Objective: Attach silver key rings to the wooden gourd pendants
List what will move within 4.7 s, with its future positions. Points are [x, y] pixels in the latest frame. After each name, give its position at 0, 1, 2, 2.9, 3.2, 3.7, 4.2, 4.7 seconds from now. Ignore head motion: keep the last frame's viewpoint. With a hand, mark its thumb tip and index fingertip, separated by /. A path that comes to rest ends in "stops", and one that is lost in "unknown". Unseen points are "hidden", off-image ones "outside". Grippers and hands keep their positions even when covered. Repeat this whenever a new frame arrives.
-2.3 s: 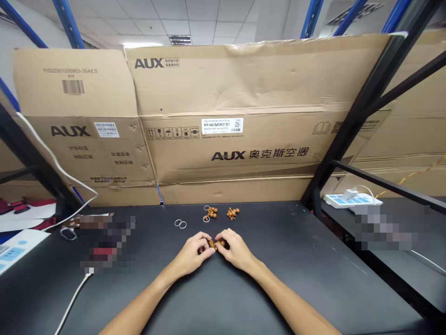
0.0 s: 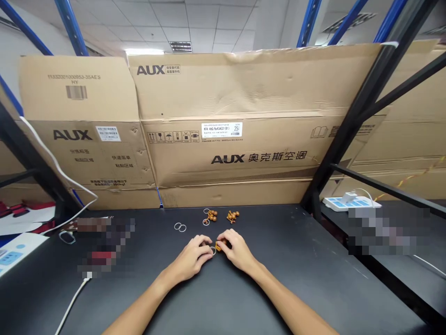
wooden gourd pendant: [219, 247] [214, 245] [214, 222] stops
silver key ring: [213, 250] [207, 241] [206, 221] stops
silver key ring: [182, 228] [182, 228] [182, 228] [205, 235] [207, 238] [214, 238] [213, 237] [199, 232]
silver key ring: [178, 226] [178, 226] [178, 226] [201, 232] [202, 231] [199, 233] [185, 228] [185, 228]
left hand: [211, 253]/[214, 259] [207, 248]/[206, 251] [209, 252]/[209, 236] [211, 257]/[215, 240] [205, 248]/[209, 235] [203, 245]/[206, 235] [213, 258]/[216, 240] [204, 245]/[201, 234]
right hand: [219, 242]/[218, 243] [218, 245]/[219, 250] [215, 250]/[215, 233] [216, 249]/[215, 234] [215, 254]/[209, 240] [216, 251]/[214, 241] [216, 250]/[212, 240] [227, 231]/[227, 220]

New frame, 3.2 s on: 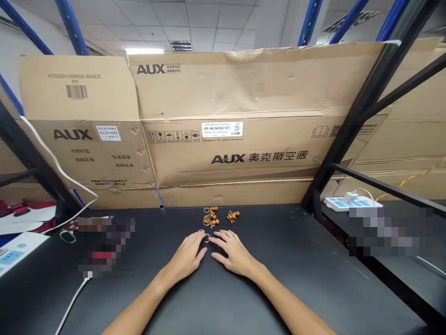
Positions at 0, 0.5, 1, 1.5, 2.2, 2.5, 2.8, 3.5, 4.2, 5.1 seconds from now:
silver key ring: [206, 238] [213, 238] [213, 237] [199, 232] [210, 244] [207, 246] [207, 246] [206, 245] [205, 243] [207, 247]
silver key ring: [201, 232] [198, 233] [183, 229] stops
wooden gourd pendant: [232, 218] [232, 218] [232, 218] [231, 215] [228, 233] [223, 238] [218, 237] [220, 241] [213, 245] [212, 250]
left hand: [205, 248]/[208, 235] [202, 245]/[206, 235] [212, 258]/[215, 240] [203, 245]/[200, 234] [209, 253]/[211, 248] [209, 252]/[207, 250] [208, 249]/[208, 250] [207, 245]/[209, 248] [203, 239]/[205, 241] [207, 247]/[209, 249]
right hand: [214, 254]/[209, 240] [215, 251]/[213, 241] [216, 251]/[212, 240] [227, 231]/[227, 220] [232, 233]/[224, 229] [229, 237]/[219, 236] [225, 240]/[218, 235] [224, 242]/[217, 238] [216, 244]/[212, 243] [216, 244]/[212, 245]

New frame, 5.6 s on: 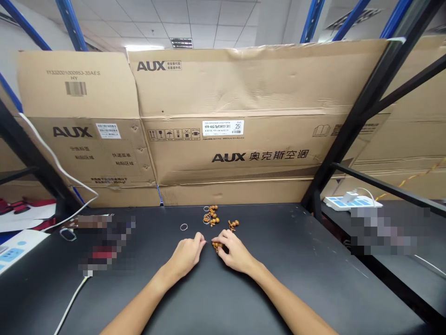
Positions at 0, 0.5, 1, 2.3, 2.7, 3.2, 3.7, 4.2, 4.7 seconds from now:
left hand: [203, 241]/[203, 244] [206, 241]/[206, 248] [208, 244]/[209, 250] [212, 248]/[209, 253] [210, 247]/[208, 254] [211, 248]/[207, 257] [210, 247]/[208, 255] [210, 248]/[208, 256] [208, 248]/[209, 247]

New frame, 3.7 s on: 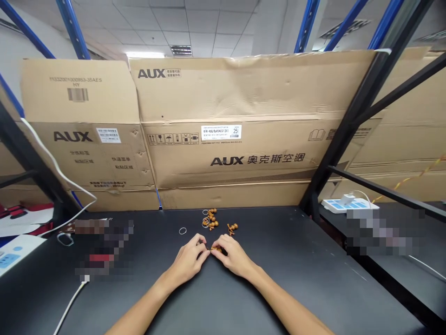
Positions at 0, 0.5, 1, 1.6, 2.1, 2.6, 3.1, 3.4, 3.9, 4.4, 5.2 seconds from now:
silver key ring: hidden hidden [208, 245] [206, 228] stops
silver key ring: [183, 231] [183, 231] [183, 231] [183, 231] [183, 231] [183, 231] [196, 235] [205, 239] [205, 246] [206, 245] [208, 249]
wooden gourd pendant: [216, 249] [217, 249] [216, 244] [214, 229] stops
wooden gourd pendant: [232, 228] [232, 228] [232, 228] [232, 228] [232, 228] [232, 228] [225, 237] [221, 241] [217, 245] [215, 248] [214, 249]
left hand: [209, 251]/[207, 259] [208, 252]/[207, 260] [207, 251]/[208, 251] [207, 253]/[208, 237] [208, 254]/[209, 239] [205, 250]/[204, 236] [201, 245]/[203, 238] [203, 248]/[209, 241] [205, 247]/[206, 251] [205, 245]/[207, 250] [207, 244]/[207, 253]
right hand: [213, 251]/[213, 251] [214, 249]/[214, 249] [217, 244]/[218, 243] [215, 250]/[215, 235] [215, 250]/[215, 235] [219, 243]/[219, 236] [228, 236]/[223, 236] [226, 241]/[219, 237] [220, 245]/[216, 245] [216, 249]/[214, 247] [215, 251]/[213, 250]

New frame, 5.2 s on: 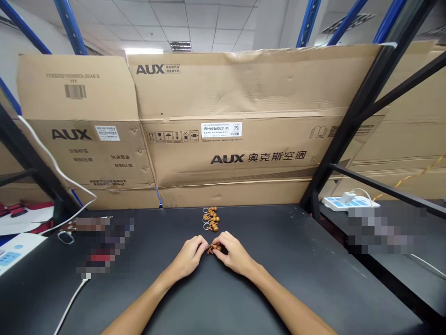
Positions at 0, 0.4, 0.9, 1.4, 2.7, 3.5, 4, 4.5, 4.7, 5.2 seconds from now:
silver key ring: [208, 247] [210, 245] [209, 245] [209, 245] [211, 247] [207, 230] stops
wooden gourd pendant: [214, 248] [217, 245] [216, 246] [216, 245] [217, 244] [211, 228] stops
left hand: [207, 242]/[207, 251] [210, 246]/[207, 255] [208, 245]/[208, 255] [208, 245]/[209, 253] [210, 250]/[212, 259] [209, 248]/[210, 234] [203, 243]/[198, 227] [203, 243]/[199, 227] unknown
right hand: [215, 249]/[214, 247] [216, 248]/[214, 247] [216, 247]/[215, 247] [217, 247]/[215, 246] [218, 246]/[215, 245] [215, 248]/[213, 234] [221, 242]/[224, 225] stops

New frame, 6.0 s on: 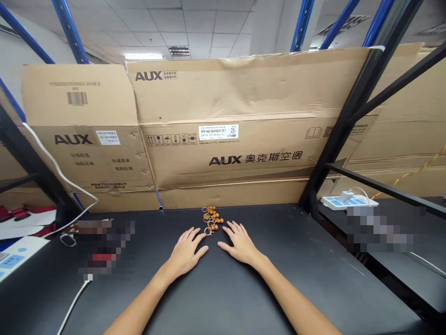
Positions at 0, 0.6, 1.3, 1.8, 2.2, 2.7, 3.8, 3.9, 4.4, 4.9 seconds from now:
silver key ring: [207, 231] [209, 249] [209, 250] [209, 249] [209, 250] [209, 248] [210, 246] [210, 247] [211, 251] hidden
wooden gourd pendant: [213, 228] [211, 244] [214, 245] [214, 246] [214, 246] [215, 244] [214, 244] [215, 243] [218, 241] [228, 227]
left hand: [206, 247]/[206, 234] [210, 255]/[208, 255] [211, 255]/[206, 257] [210, 254]/[207, 255] [210, 254]/[205, 258] [209, 252]/[208, 254] [207, 251]/[210, 255] [208, 251]/[209, 256] [209, 253]/[210, 258] [198, 236]/[200, 232]

